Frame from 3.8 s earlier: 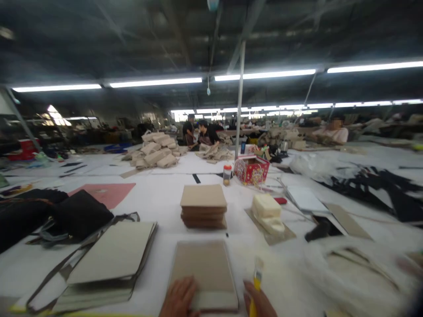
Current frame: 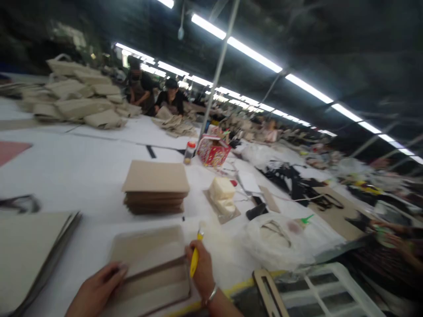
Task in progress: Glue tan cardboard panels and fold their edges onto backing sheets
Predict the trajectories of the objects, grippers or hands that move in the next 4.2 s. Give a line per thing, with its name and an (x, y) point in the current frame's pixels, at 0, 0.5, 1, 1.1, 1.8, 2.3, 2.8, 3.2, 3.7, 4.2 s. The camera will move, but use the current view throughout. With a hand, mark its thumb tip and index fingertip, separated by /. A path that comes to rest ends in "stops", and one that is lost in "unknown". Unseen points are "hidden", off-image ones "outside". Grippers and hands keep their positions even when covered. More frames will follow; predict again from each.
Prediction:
yellow-handled glue brush: (196, 251) (184, 239) (178, 224) (178, 224) (178, 225) (179, 225) (194, 226) (178, 237) (185, 246) (194, 256)
tan cardboard panel: (152, 262) (145, 256) (144, 256) (143, 256) (145, 256) (145, 258) (150, 258) stops
left hand: (135, 266)/(133, 265) (117, 254)/(117, 260) (117, 239)/(112, 232) (116, 239)/(112, 231) (116, 237)/(112, 228) (118, 237)/(113, 228) (121, 236)/(116, 225) (134, 258)/(135, 242) (109, 260)/(103, 243) (74, 296)/(66, 271)
right hand: (188, 250)/(189, 254) (175, 239)/(177, 235) (168, 228)/(172, 223) (168, 228)/(172, 223) (168, 228)/(172, 222) (171, 228)/(173, 222) (183, 228)/(186, 219) (177, 246)/(170, 234) unknown

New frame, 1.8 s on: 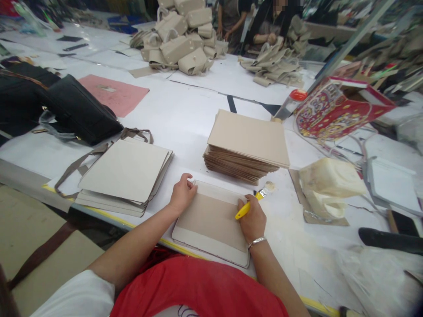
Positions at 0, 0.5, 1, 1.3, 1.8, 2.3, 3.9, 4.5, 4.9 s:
yellow-handled glue brush: (252, 203) (253, 203) (276, 215) (248, 214) (256, 229) (266, 247) hidden (248, 101) (317, 110)
grey backing sheet: (126, 168) (126, 168) (126, 168) (126, 168) (126, 168) (126, 168) (219, 237) (219, 221) (219, 221)
left hand: (195, 187)/(193, 178) (195, 187)/(193, 178) (199, 189)/(196, 177) (205, 210)/(207, 197) (189, 204)/(186, 188) (169, 219)/(164, 198) (247, 233)/(258, 219) (259, 179)/(261, 151) (261, 174)/(263, 155)
right hand: (241, 201)/(245, 196) (243, 202)/(246, 196) (259, 209)/(266, 201) (245, 222)/(242, 207) unknown

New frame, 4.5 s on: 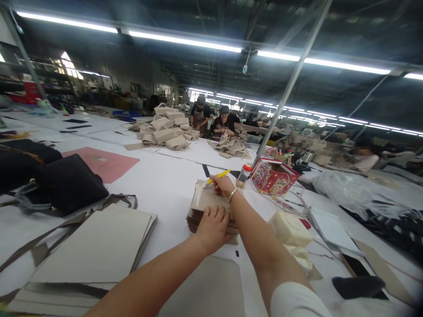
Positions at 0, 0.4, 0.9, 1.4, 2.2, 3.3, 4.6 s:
yellow-handled glue brush: (215, 178) (254, 184) (275, 244) (319, 275) outside (250, 314) (246, 312)
tan cardboard panel: (211, 197) (211, 197) (211, 197) (226, 196) (203, 297) stops
left hand: (232, 237)/(229, 212) (232, 231)/(231, 216) (226, 221)/(225, 214) (219, 208)/(221, 206) (168, 295)/(164, 301) (169, 285)/(164, 293) (168, 287)/(162, 291)
right hand: (209, 176)/(212, 181) (248, 181)/(249, 186) (268, 242)/(259, 234) (307, 264)/(298, 253) outside (237, 311)/(240, 311) (235, 311)/(237, 308)

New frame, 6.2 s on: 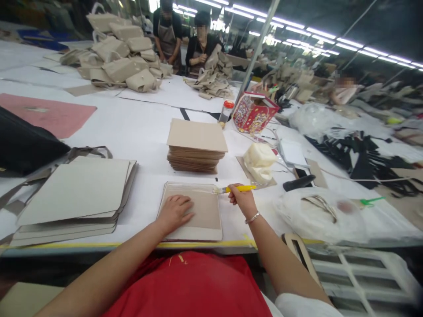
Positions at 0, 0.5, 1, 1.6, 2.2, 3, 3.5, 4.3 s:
yellow-handled glue brush: (235, 189) (239, 196) (257, 193) (236, 195) (252, 200) (213, 181) (213, 181) (218, 183)
tan cardboard panel: (194, 209) (194, 209) (194, 209) (194, 209) (202, 212) (186, 203) (186, 202) (189, 203)
left hand: (192, 213)/(193, 205) (193, 216)/(193, 207) (201, 209)/(202, 195) (215, 221)/(216, 214) (233, 209)/(226, 213) (168, 185)/(165, 190) stops
right hand: (231, 184)/(230, 188) (241, 204)/(237, 199) (250, 191)/(248, 185) (235, 201)/(231, 198) (238, 210)/(241, 200) (204, 184)/(207, 180) (205, 184)/(208, 179) (212, 187)/(213, 182)

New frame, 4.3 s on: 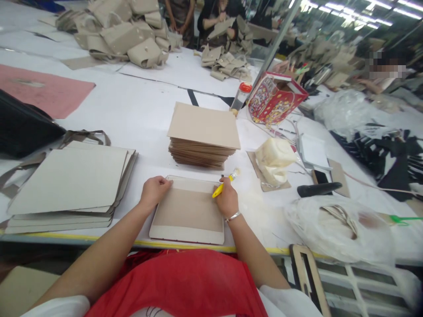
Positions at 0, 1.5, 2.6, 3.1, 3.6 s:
yellow-handled glue brush: (225, 184) (239, 213) (295, 186) (196, 100) (254, 105)
grey backing sheet: (71, 180) (68, 187) (192, 231) (188, 209) (188, 209)
left hand: (171, 181)/(167, 187) (83, 223)/(97, 207) (223, 229)/(225, 201) (222, 160)/(220, 138) (217, 149)/(220, 139)
right hand: (217, 187)/(220, 182) (227, 215)/(231, 204) (293, 180)/(284, 171) (189, 96)/(191, 105) (250, 101)/(250, 105)

